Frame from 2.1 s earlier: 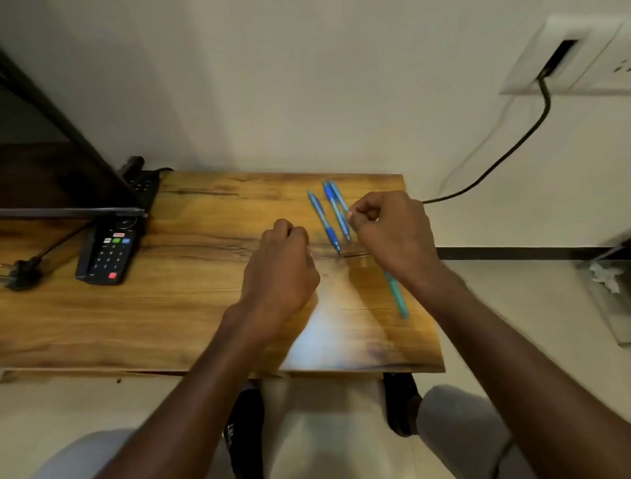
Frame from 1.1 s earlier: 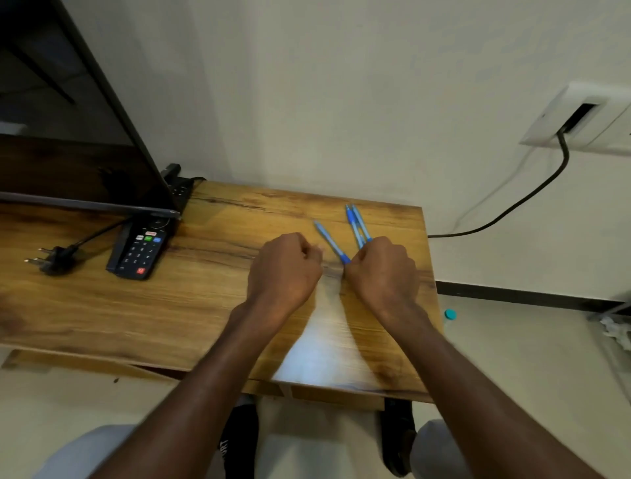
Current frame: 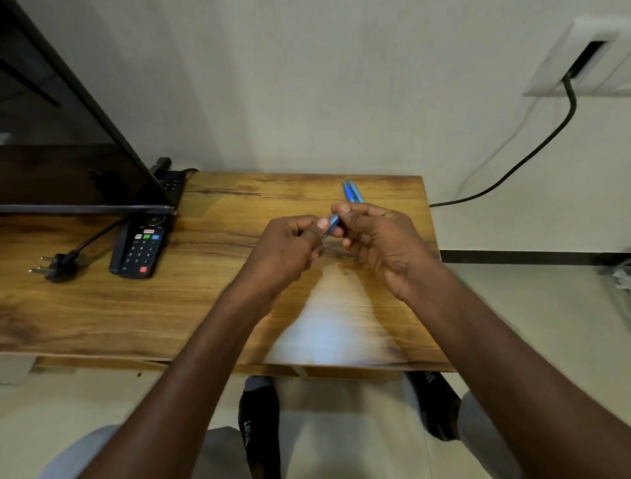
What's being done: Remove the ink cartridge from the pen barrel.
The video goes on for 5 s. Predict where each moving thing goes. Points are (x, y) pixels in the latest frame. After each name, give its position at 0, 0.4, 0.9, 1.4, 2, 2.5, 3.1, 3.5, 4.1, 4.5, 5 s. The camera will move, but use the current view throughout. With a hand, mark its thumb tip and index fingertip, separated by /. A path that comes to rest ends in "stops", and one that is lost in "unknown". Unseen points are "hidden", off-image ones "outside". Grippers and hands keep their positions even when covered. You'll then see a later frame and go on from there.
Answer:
blue pen: (323, 236) (322, 233) (311, 238) (303, 249) (253, 285) (263, 287) (335, 298) (323, 309) stops
teal lead refill case: (415, 292) (415, 292) (415, 292) (415, 292) (415, 292) (415, 292) (420, 296) (408, 288) (360, 256) (363, 251) (352, 223)
blue refill case cap: hidden hidden hidden hidden (407, 271) (407, 271) (409, 273) (389, 264) (347, 236) (344, 230) (336, 239)
small translucent blue pen cap: (335, 218) (338, 213) (329, 218) (319, 234) hidden hidden hidden hidden hidden hidden hidden
left hand: (323, 218)/(341, 232) (321, 216)/(342, 230) (309, 221)/(330, 240) (303, 232)/(315, 254) (276, 255)/(270, 267) (288, 259)/(280, 264) (350, 291)/(337, 288) (352, 292)/(337, 284) (347, 228)/(345, 230) (339, 222)/(339, 229) (324, 219)/(331, 216)
right hand: (341, 211)/(335, 214) (356, 204)/(348, 200) (337, 216)/(328, 221) (323, 230)/(319, 231) (304, 257)/(301, 258) (316, 254)/(308, 246) (399, 278)/(423, 276) (390, 271)/(403, 274) (355, 238)/(350, 239) (355, 232)/(351, 234) (361, 223)/(353, 219)

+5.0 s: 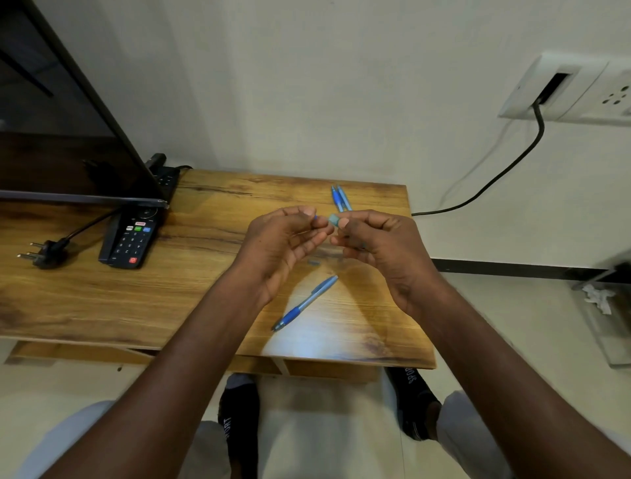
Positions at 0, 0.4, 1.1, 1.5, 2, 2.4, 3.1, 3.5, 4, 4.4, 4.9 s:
teal lead refill case: (336, 223) (344, 224) (356, 226) (355, 226) (354, 227) (352, 229) (352, 229) (340, 238) (344, 244) (344, 246) (353, 235)
left hand: (310, 219)/(317, 216) (324, 230)/(334, 228) (330, 241)/(339, 233) (330, 242)/(339, 233) (329, 245)/(339, 234) (329, 249)/(336, 237) (325, 247)/(330, 238) (322, 235)/(322, 232) (321, 232)/(322, 231) (318, 228)/(319, 230) (325, 244)/(336, 237)

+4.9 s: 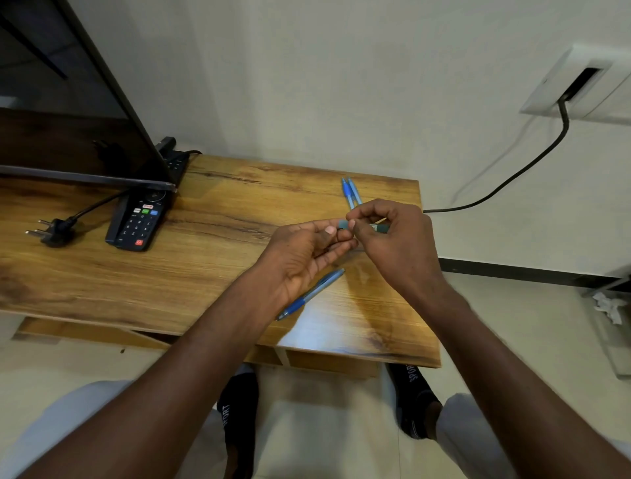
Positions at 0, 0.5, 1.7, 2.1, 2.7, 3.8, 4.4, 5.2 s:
teal lead refill case: (363, 226) (363, 221) (364, 219) (366, 220) (359, 223) (351, 223) (351, 227) (350, 232)
left hand: (333, 235)/(345, 229) (334, 235)/(346, 228) (339, 234)/(348, 226) (335, 230)/(346, 226) (336, 242)/(350, 229) (330, 223)/(336, 223) (326, 217)/(329, 216) (318, 208)/(319, 211)

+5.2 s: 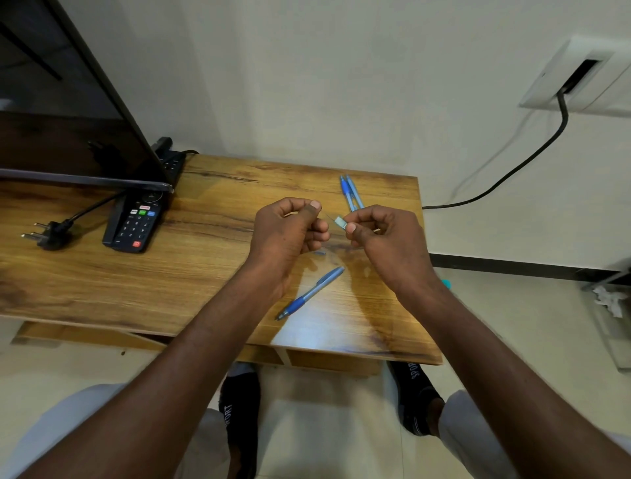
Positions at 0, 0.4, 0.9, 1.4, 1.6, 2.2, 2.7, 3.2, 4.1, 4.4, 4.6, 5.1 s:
teal lead refill case: (349, 230) (348, 239) (349, 234) (354, 235) (369, 233) (348, 251) (343, 255) (342, 233) stops
blue refill case cap: hidden hidden (299, 224) (306, 231) hidden hidden hidden hidden (303, 201) (321, 202) (327, 210) (329, 214)
thin pencil lead: hidden hidden (305, 200) (313, 209) (303, 224) (279, 263) stops
left hand: (317, 206)/(318, 209) (303, 192)/(306, 196) (292, 206)/(295, 204) (309, 206)/(311, 209) (312, 220)/(308, 227) (272, 236)/(261, 239) (268, 225)/(260, 232) (295, 198)/(299, 197) (299, 199)/(310, 198) (315, 203)/(317, 201) (320, 208)/(323, 207) (322, 213)/(324, 213)
right hand: (350, 225)/(345, 219) (351, 232)/(346, 226) (352, 224)/(349, 215) (359, 219)/(344, 212) (375, 217)/(360, 209) (351, 236)/(336, 232) (348, 239)/(334, 235) (339, 228)/(344, 217) (339, 226)/(339, 212) (341, 226)/(338, 210) (342, 228)/(339, 213) (338, 230)/(336, 217)

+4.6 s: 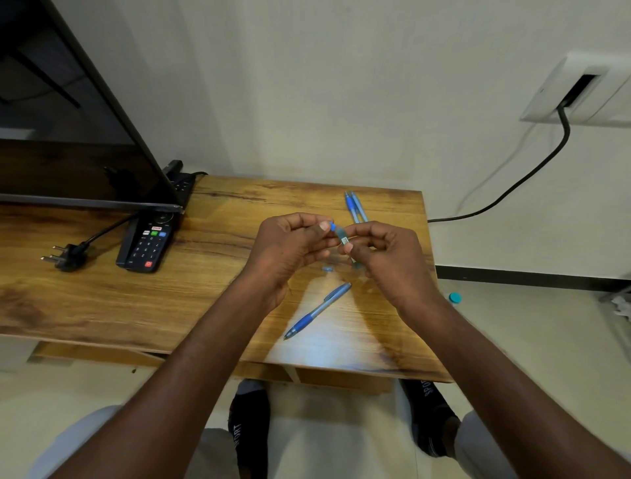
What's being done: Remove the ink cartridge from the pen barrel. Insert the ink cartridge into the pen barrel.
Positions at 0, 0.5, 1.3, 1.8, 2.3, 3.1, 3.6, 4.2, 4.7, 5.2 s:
teal lead refill case: (347, 245) (344, 248) (342, 256) (375, 278) (377, 293) hidden hidden hidden hidden (366, 294)
blue refill case cap: (332, 227) (334, 231) (333, 244) (365, 256) (363, 274) hidden hidden hidden hidden (359, 274)
left hand: (325, 225)/(328, 224) (327, 230)/(329, 230) (328, 242)/(330, 236) (339, 252)/(341, 225) (252, 253)/(249, 253) (256, 271)/(236, 281) (265, 266)/(244, 280) (268, 265)/(247, 279) (272, 267)/(254, 281) (244, 291)/(235, 317)
right hand: (348, 245)/(344, 230) (344, 247)/(341, 234) (346, 254)/(339, 242) (368, 271)/(371, 266) (370, 276)/(377, 276) (282, 291)/(270, 249) (291, 290)/(276, 251) (289, 292)/(276, 254) (287, 289)/(275, 259) (287, 294)/(280, 288)

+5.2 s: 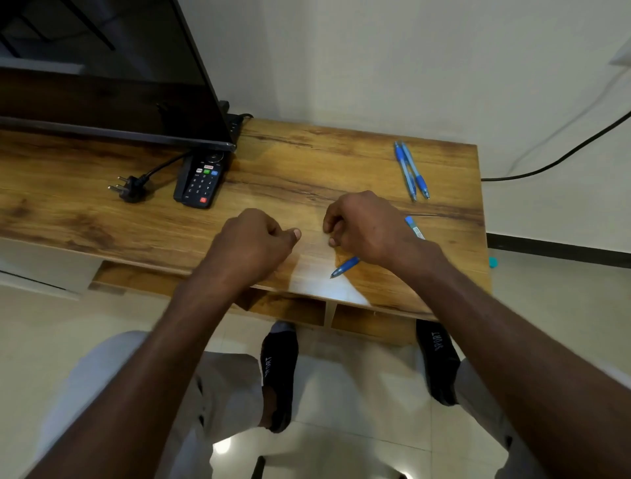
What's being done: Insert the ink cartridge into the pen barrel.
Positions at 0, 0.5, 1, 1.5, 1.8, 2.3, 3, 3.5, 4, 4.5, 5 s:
blue pen: (355, 261) (355, 261) (355, 261) (355, 261) (355, 261) (355, 261) (355, 261) (355, 261) (355, 261) (379, 239) (368, 178)
thin pencil lead: hidden (329, 246) hidden hidden hidden (299, 274) hidden hidden hidden hidden hidden
left hand: (298, 227)/(288, 251) (301, 265)/(307, 288) (293, 272)/(302, 298) (299, 293)/(314, 297) (314, 302)/(318, 297) (315, 293)/(315, 296) (299, 269)/(301, 274) (327, 232)/(329, 238) (351, 215)/(349, 226) (385, 234)/(377, 228) (374, 179)/(375, 170)
right hand: (334, 237)/(327, 231) (324, 234)/(332, 227) (309, 254)/(323, 242) (291, 282)/(314, 265) (291, 284)/(316, 267) (290, 284)/(320, 267) (306, 209)/(313, 226) (333, 214)/(332, 213) (375, 179)/(374, 179) (410, 167)/(406, 168) (409, 141)/(405, 146)

